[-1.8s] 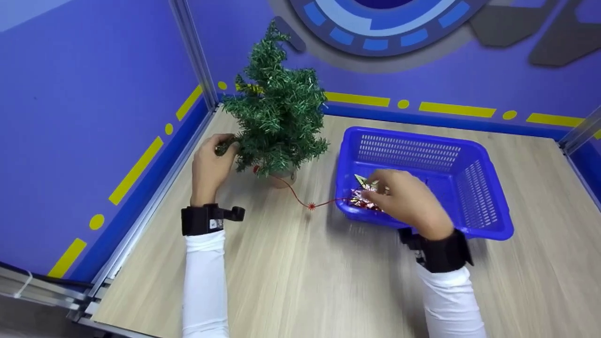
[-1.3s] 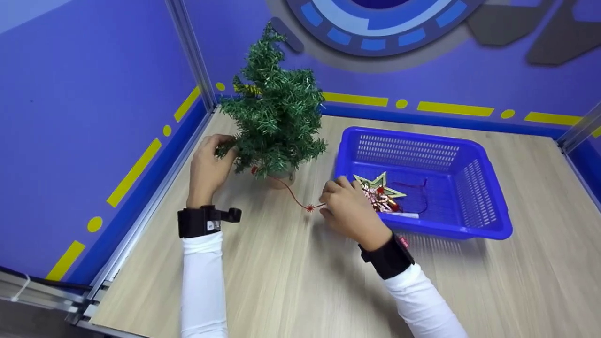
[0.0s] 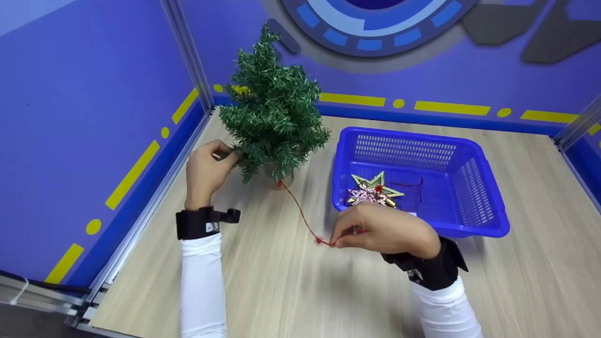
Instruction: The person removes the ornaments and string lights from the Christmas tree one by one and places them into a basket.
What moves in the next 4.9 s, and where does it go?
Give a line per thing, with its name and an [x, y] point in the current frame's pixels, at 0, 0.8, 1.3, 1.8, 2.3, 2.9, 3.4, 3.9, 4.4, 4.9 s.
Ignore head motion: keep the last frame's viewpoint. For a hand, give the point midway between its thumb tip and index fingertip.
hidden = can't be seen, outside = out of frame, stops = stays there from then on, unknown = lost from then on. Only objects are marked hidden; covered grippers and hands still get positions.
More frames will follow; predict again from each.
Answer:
red pom-pom string garland: [319, 239] [315, 222] [313, 226] [312, 238] [308, 245] [295, 242] [287, 244] [309, 227] [346, 200] [361, 186]
right hand: [336, 248] [331, 226] [328, 227] [323, 248] [320, 256] [300, 236] [295, 246] [321, 226] [378, 193] [397, 173]

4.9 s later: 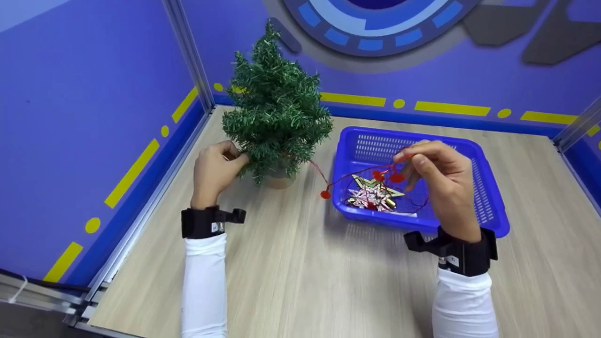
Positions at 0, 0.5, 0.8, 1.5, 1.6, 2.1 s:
red pom-pom string garland: [377, 175] [403, 164] [412, 158] [424, 166] [422, 168] hidden
right hand: [412, 159] [452, 137] [465, 134] [475, 134] [468, 134] unknown

